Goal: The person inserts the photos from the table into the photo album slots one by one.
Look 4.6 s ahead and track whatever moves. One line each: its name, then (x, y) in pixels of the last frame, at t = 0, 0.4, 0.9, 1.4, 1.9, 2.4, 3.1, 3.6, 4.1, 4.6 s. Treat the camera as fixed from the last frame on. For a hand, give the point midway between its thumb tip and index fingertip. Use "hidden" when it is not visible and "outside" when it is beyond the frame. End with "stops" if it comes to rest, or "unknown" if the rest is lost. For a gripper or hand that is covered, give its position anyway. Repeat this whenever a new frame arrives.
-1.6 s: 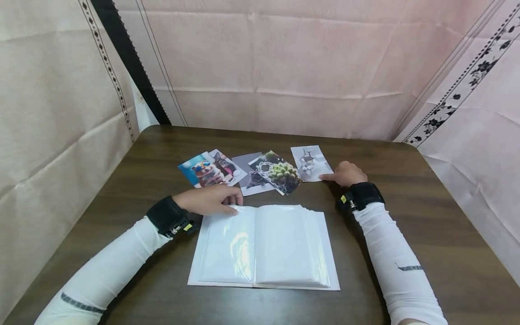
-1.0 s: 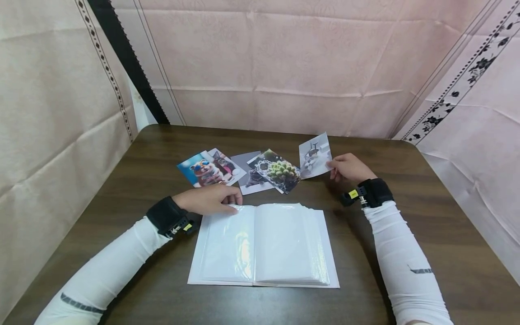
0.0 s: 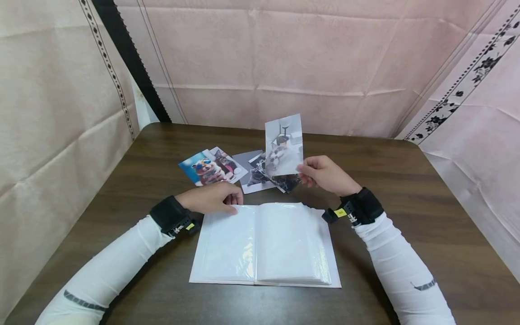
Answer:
pale grey still-life photo: (284, 145) (273, 152) (257, 159) (249, 163) (245, 165) (230, 164) (240, 165) (247, 169) stops
left hand: (238, 210) (240, 204) (242, 187) (234, 177) (229, 177) (214, 173) (218, 202) (221, 205) (221, 207) (222, 210)
right hand: (297, 173) (286, 181) (274, 190) (269, 195) (266, 170) (244, 166) (252, 167) (258, 169) stops

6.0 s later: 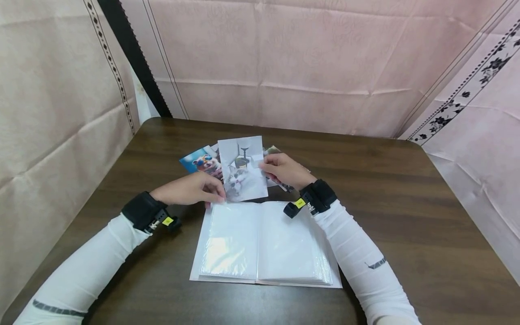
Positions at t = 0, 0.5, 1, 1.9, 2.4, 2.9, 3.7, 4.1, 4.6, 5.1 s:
pale grey still-life photo: (242, 169) (240, 171) (239, 171) (236, 174) (237, 175) (238, 177) (239, 180) (239, 181) stops
left hand: (221, 200) (218, 197) (214, 192) (219, 184) (220, 183) (222, 184) (222, 191) stops
right hand: (258, 170) (257, 172) (256, 173) (252, 178) (253, 177) (255, 181) (254, 157) (251, 160) stops

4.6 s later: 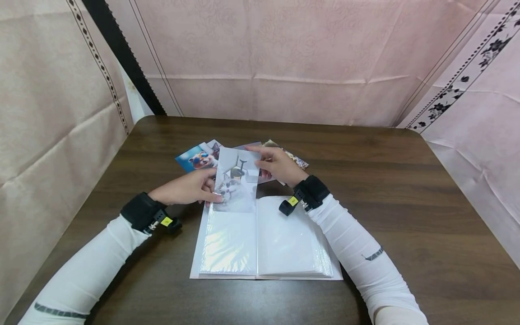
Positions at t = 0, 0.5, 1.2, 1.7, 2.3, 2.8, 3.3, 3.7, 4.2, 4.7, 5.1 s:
pale grey still-life photo: (236, 180) (237, 181) (236, 184) (236, 185) (237, 186) (236, 188) (235, 194) (234, 197) (234, 199) (233, 201) (232, 205)
left hand: (220, 191) (221, 189) (221, 188) (221, 189) (220, 189) (221, 188) (221, 188) (221, 188) (223, 179) (224, 182) (223, 184)
right hand: (248, 157) (249, 159) (248, 162) (248, 164) (246, 163) (245, 165) (243, 169) (243, 172) (243, 174) (242, 177) (244, 181)

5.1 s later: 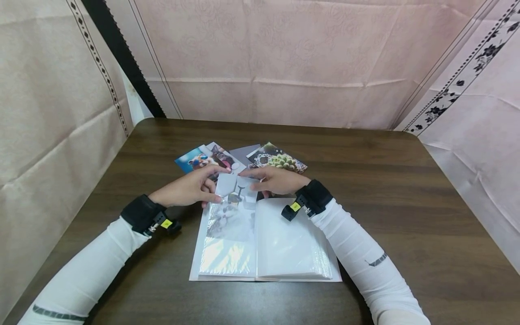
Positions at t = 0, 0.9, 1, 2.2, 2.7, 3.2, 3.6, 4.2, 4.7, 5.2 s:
pale grey still-life photo: (232, 207) (232, 217) (232, 218) (230, 226) (230, 228) (229, 232) (229, 236) stops
left hand: (223, 186) (223, 193) (223, 194) (222, 197) (221, 198) (221, 199) (221, 201) (221, 201) (214, 188) (195, 166)
right hand: (243, 182) (246, 192) (246, 192) (245, 194) (245, 194) (245, 194) (247, 194) (256, 197) (269, 198) (275, 200)

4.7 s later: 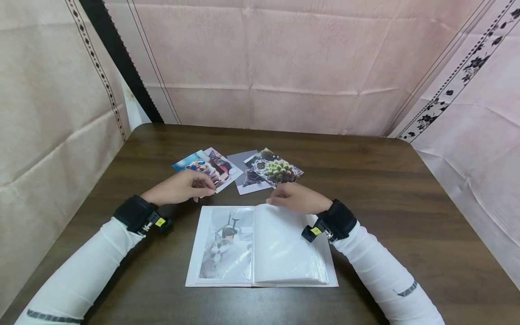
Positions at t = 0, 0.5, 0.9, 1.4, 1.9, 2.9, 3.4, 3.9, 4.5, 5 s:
blue photo of animal in sunglasses: (197, 166) (197, 166) (197, 166) (199, 174) (200, 172) (211, 163) (231, 164) (251, 165) (260, 167) (261, 166)
left hand: (212, 193) (192, 170) (183, 163) (182, 164) (182, 169) (192, 156) (210, 157) (226, 163) (235, 166) (236, 165)
right hand: (266, 202) (272, 204) (278, 205) (281, 203) (285, 201) (284, 204) (285, 204) (283, 199) stops

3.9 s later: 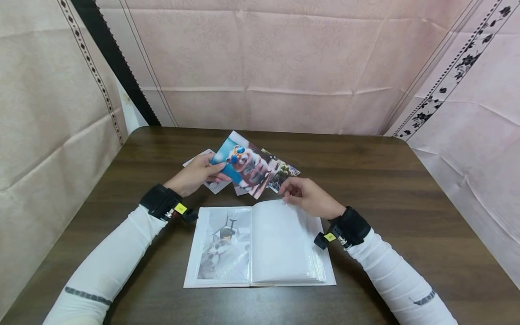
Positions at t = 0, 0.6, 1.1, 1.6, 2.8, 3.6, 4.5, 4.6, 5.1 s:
blue photo of animal in sunglasses: (245, 164) (254, 166) (255, 166) (256, 170) (256, 178) stops
left hand: (223, 164) (232, 167) (233, 166) (234, 168) (235, 172) (239, 167) (238, 162) stops
right hand: (280, 199) (280, 195) (280, 195) (280, 195) (279, 185) stops

